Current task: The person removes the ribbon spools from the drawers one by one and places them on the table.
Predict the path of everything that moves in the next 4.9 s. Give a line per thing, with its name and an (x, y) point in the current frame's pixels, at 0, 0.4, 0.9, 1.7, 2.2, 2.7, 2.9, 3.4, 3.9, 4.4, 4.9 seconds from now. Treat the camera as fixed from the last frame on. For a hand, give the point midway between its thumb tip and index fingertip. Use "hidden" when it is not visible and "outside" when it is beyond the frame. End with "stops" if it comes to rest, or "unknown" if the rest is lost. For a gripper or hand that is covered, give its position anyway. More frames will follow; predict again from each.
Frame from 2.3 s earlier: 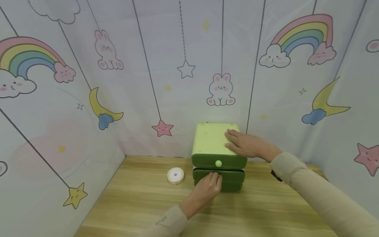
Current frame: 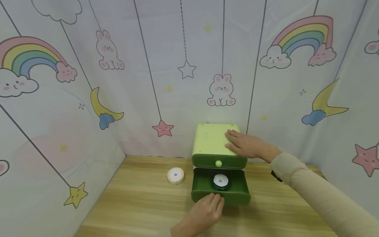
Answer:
dark green ribbon spool: (221, 182) (221, 187) (221, 190) stops
left hand: (217, 198) (217, 204) (219, 212) (220, 215) (222, 220) (223, 214) (222, 211) (218, 198) (221, 189) (225, 188) (225, 191)

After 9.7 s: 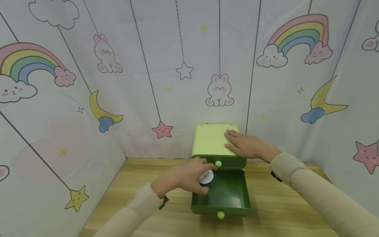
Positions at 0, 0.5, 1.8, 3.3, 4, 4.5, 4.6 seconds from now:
dark green ribbon spool: (207, 178) (188, 166) (160, 170) (157, 173) stops
left hand: (208, 178) (189, 167) (161, 169) (158, 172) (161, 164) (174, 170) (178, 173)

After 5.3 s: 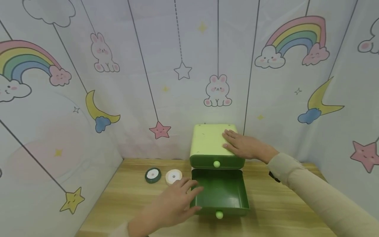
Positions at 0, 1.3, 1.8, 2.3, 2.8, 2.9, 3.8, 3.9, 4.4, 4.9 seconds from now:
dark green plastic drawer with knob: (219, 192) (219, 192) (219, 193) (219, 193) (218, 192) (218, 191) (219, 186) (219, 186) (219, 183) (218, 180)
left hand: (199, 196) (219, 228) (223, 225) (223, 222) (218, 209) (218, 207) (217, 196) (216, 195) (216, 189) (214, 184)

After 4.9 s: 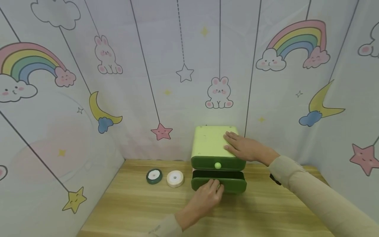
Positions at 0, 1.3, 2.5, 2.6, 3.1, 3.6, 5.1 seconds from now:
left hand: (215, 186) (214, 178) (215, 176) (215, 176) (215, 187) (214, 191) (215, 197)

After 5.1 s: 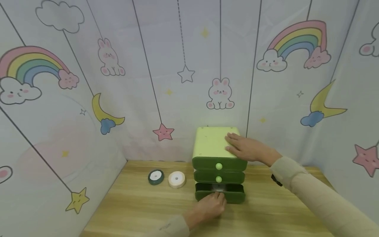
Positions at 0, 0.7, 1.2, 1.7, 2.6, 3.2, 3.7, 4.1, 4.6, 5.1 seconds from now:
dark green plastic drawer with knob: (220, 193) (221, 198) (221, 202) (221, 205) stops
pink ribbon spool: (219, 188) (219, 194) (220, 200) (220, 206) stops
left hand: (217, 197) (216, 212) (219, 220) (220, 230) (221, 233) (217, 213) (217, 207) (218, 203) (218, 205) (218, 208)

